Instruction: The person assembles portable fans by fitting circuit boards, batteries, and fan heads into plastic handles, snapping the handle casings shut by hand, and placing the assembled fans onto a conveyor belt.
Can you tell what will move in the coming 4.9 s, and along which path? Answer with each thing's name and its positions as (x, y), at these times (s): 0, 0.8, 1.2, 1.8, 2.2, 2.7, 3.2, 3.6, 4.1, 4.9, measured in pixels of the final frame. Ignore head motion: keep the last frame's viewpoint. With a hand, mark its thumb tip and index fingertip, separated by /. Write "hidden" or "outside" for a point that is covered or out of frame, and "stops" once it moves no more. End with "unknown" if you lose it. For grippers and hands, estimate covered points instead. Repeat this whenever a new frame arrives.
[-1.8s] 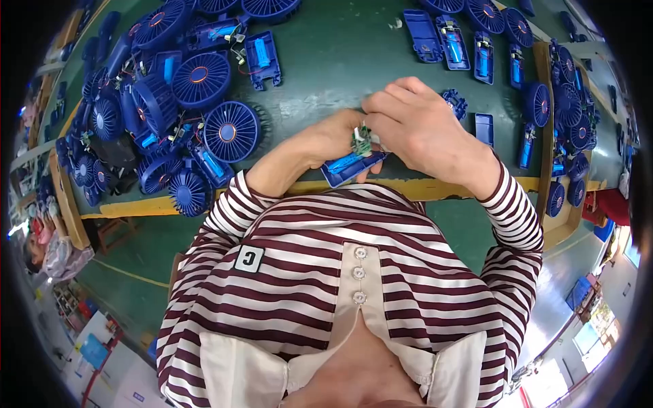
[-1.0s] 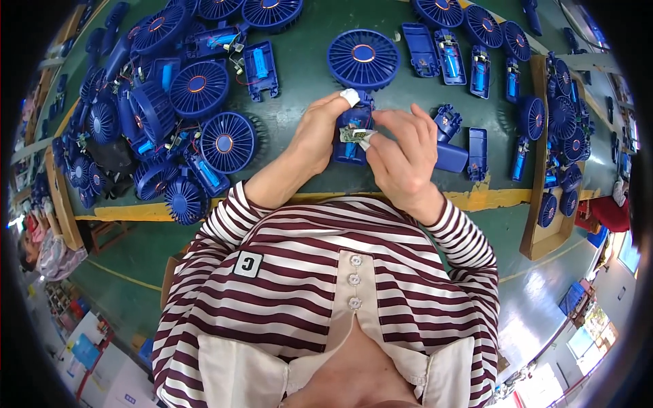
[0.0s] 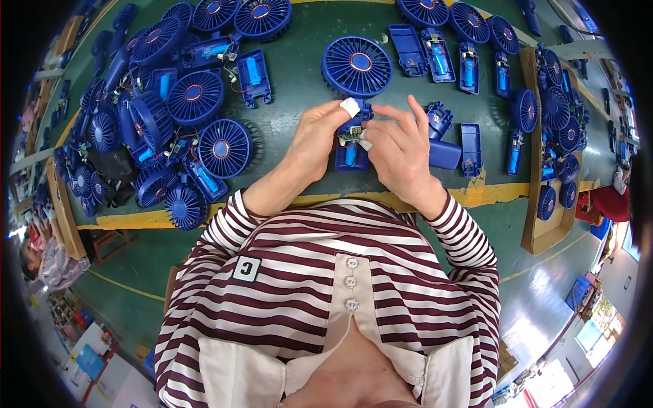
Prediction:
round blue fan head: (357, 66) (357, 71) (356, 70) (357, 73) (357, 78) (356, 79) (333, 58) (337, 61) (331, 71) (341, 75)
small green circuit board: (354, 133) (362, 113) (360, 116) (357, 122) (354, 119) (351, 114) (348, 110) hidden hidden (355, 125)
blue plastic handle cover: (443, 154) (443, 154) (443, 154) (443, 154) (443, 154) (443, 154) (443, 154) (443, 154) (429, 152) (386, 141)
left hand: (351, 107)/(365, 109) (344, 101)/(357, 111) (345, 105)/(358, 111) (350, 109)/(361, 116) (354, 127)/(363, 128) (355, 123)/(361, 128) (344, 106)/(352, 102) (346, 106)/(355, 104) (339, 112)/(350, 113) (349, 110)/(358, 115)
right hand: (378, 144)/(372, 136) (383, 120)/(378, 109) (383, 125)/(376, 110) (377, 131)/(371, 115) (371, 140)/(365, 126) (372, 134)/(374, 131) (395, 122)/(387, 94) (372, 159)/(360, 132) (449, 172)/(446, 145) (393, 166)/(406, 126)

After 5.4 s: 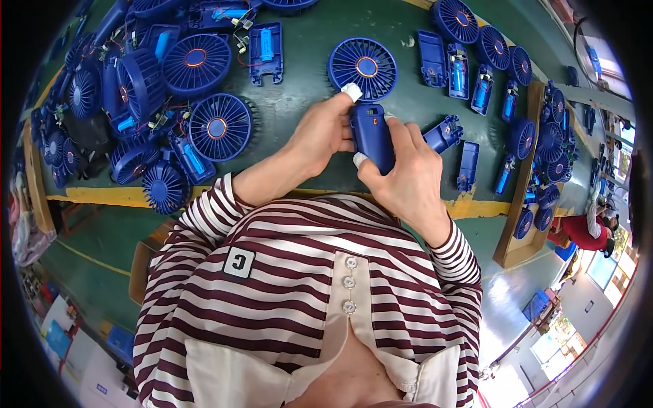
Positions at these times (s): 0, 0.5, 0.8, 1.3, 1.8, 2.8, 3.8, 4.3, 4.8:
round blue fan head: (362, 69) (362, 69) (361, 69) (364, 55) (362, 60) outside hidden hidden hidden
blue fan handle with battery: (359, 138) (358, 140) (360, 141) (374, 140) (374, 143) hidden hidden hidden hidden
round blue fan head: (289, 3) (289, 3) (289, 3) (289, 3) (289, 3) (289, 3) (419, 138) (454, 197) (466, 166)
blue fan handle with battery: (266, 52) (266, 52) (266, 52) (266, 52) (266, 52) (266, 52) (296, 86) (404, 163) (351, 110)
small green circuit board: hidden hidden hidden hidden hidden hidden (335, 108) (396, 185) (391, 143)
left hand: (352, 92)/(371, 107) (360, 97)/(373, 111) (367, 109)/(373, 115) (375, 104)/(384, 107) (375, 124)/(383, 109) (369, 134)/(376, 127) (372, 171)/(375, 161) (389, 147)/(424, 144) (344, 130)/(351, 112)
right hand: (371, 157)/(392, 122) (365, 158)/(387, 119) (360, 160)/(384, 122) (364, 137)/(363, 127) (365, 141)/(363, 130) outside (419, 136)/(436, 112) (450, 206)/(473, 161) (465, 167)/(482, 143)

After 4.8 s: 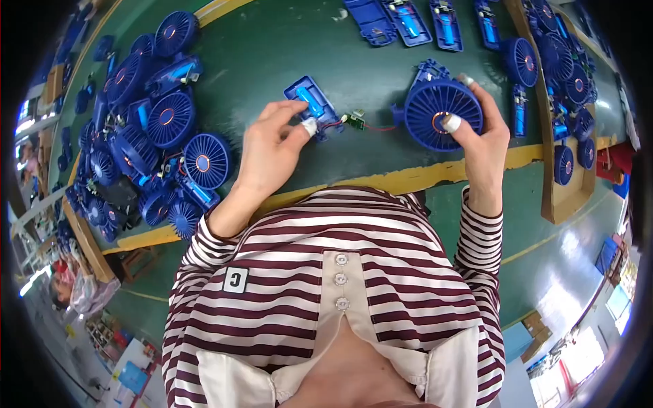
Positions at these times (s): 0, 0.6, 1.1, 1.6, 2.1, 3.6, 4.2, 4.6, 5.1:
round blue fan head: (443, 114) (440, 57) (424, 97) (360, 75) (353, 63) (289, 42) (300, 55) stops
blue fan handle with battery: (312, 105) (326, 119) (323, 143) (337, 144) (329, 135) (314, 117) (323, 129) (328, 131) (328, 134)
small green circuit board: (356, 120) (335, 96) (341, 126) (373, 159) (370, 150) (315, 123) (316, 109) (324, 95) (324, 102)
left hand: (303, 127)/(306, 107) (318, 127)/(315, 109) (304, 94)/(344, 118) (349, 136)/(356, 119) (346, 109)/(348, 115) (304, 84)/(322, 83) (307, 90)/(323, 94) stops
right hand: (445, 115)/(461, 82) (456, 46)/(453, 28) (442, 85)/(433, 46) (360, 50)/(354, 37) (349, 40)/(342, 35) (335, 125)/(330, 120) (341, 116)/(331, 106) (346, 104)/(338, 92) (349, 106)/(334, 93)

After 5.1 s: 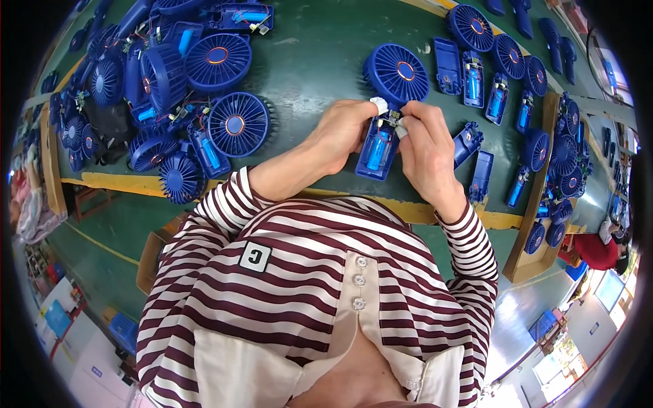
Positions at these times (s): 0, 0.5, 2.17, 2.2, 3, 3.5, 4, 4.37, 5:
round blue fan head: (397, 74) (394, 77) (369, 56) (367, 55) (365, 70) (374, 75) (377, 76) stops
blue fan handle with battery: (379, 149) (375, 151) (374, 133) (372, 133) (368, 145) (376, 153) (381, 151) (374, 144) (374, 146)
small green circuit board: (390, 120) hidden (381, 111) (380, 110) hidden hidden hidden hidden hidden
blue plastic handle cover: (466, 143) (466, 143) (466, 143) (466, 143) (460, 142) (406, 137) (418, 150) (386, 142) (382, 143)
left hand: (376, 104)/(388, 114) (383, 115)/(391, 123) (380, 113)/(387, 106) (379, 111)/(386, 105) (377, 120)/(384, 121) (378, 126)/(388, 121) (383, 120)/(389, 122) (372, 98)/(387, 116) (390, 117)/(395, 122)
right hand: (408, 134)/(406, 118) (399, 141)/(398, 125) (405, 135)/(418, 108) (400, 135)/(415, 107) (439, 149)/(476, 136) (404, 154)/(429, 120) (408, 165)/(436, 136) (378, 159)/(406, 126) (374, 159)/(405, 124)

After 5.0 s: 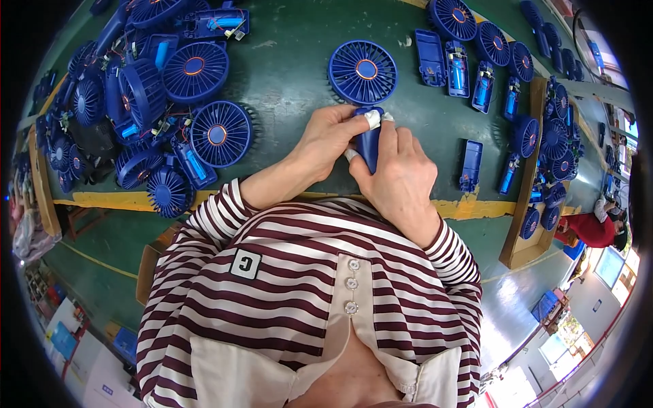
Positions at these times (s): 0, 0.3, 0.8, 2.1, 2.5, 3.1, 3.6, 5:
round blue fan head: (362, 72) (361, 72) (363, 61) outside outside outside stops
blue fan handle with battery: (360, 143) (361, 143) (371, 142) outside outside outside stops
blue plastic handle cover: (367, 141) (367, 142) (375, 139) outside outside outside stops
blue fan handle with battery: hidden hidden hidden outside outside outside outside (58, 73)
left hand: (374, 114)/(380, 118) (371, 113)/(378, 116) (368, 109)/(378, 107) (364, 123)/(372, 116) (358, 130)/(365, 125) (462, 41)/(455, 28) outside unknown
right hand: (360, 158)/(389, 120) (358, 157)/(388, 124) (359, 142)/(360, 134) outside outside outside outside outside

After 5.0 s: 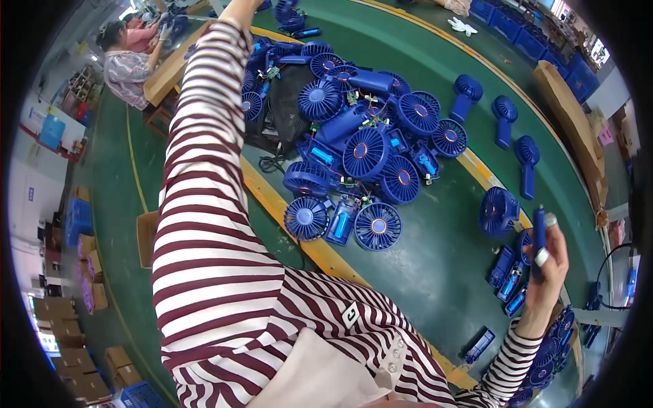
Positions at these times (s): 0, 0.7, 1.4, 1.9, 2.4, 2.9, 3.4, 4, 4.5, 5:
round blue fan head: (498, 212) (484, 256) (484, 256) (473, 257) (496, 317) (501, 322) (512, 310) (501, 283) (501, 304) (490, 326)
blue fan handle with battery: (539, 243) (448, 301) (415, 286) (415, 269) (420, 262) (424, 280) (450, 309) (439, 307) (440, 302) (447, 288)
small green circuit board: hidden (459, 288) (436, 273) (438, 262) (450, 283) (456, 299) (471, 305) (464, 293) (459, 284) (438, 304)
left hand: outside (246, 59)/(247, 55) (434, 277)/(432, 285) (432, 258)/(434, 265) (417, 256)/(430, 239) (422, 285)/(440, 273) (445, 299)/(459, 279) (469, 285)/(474, 284) (448, 280)/(461, 265) (435, 295)/(446, 283)
right hand: (545, 252)/(550, 219) (446, 316)/(458, 294) (463, 291)/(483, 284) (469, 263)/(503, 256) (497, 321)/(513, 318) (502, 327)/(521, 322) (515, 320)/(529, 309) (504, 288)/(518, 282) (503, 311)/(513, 302) (495, 334)/(505, 315)

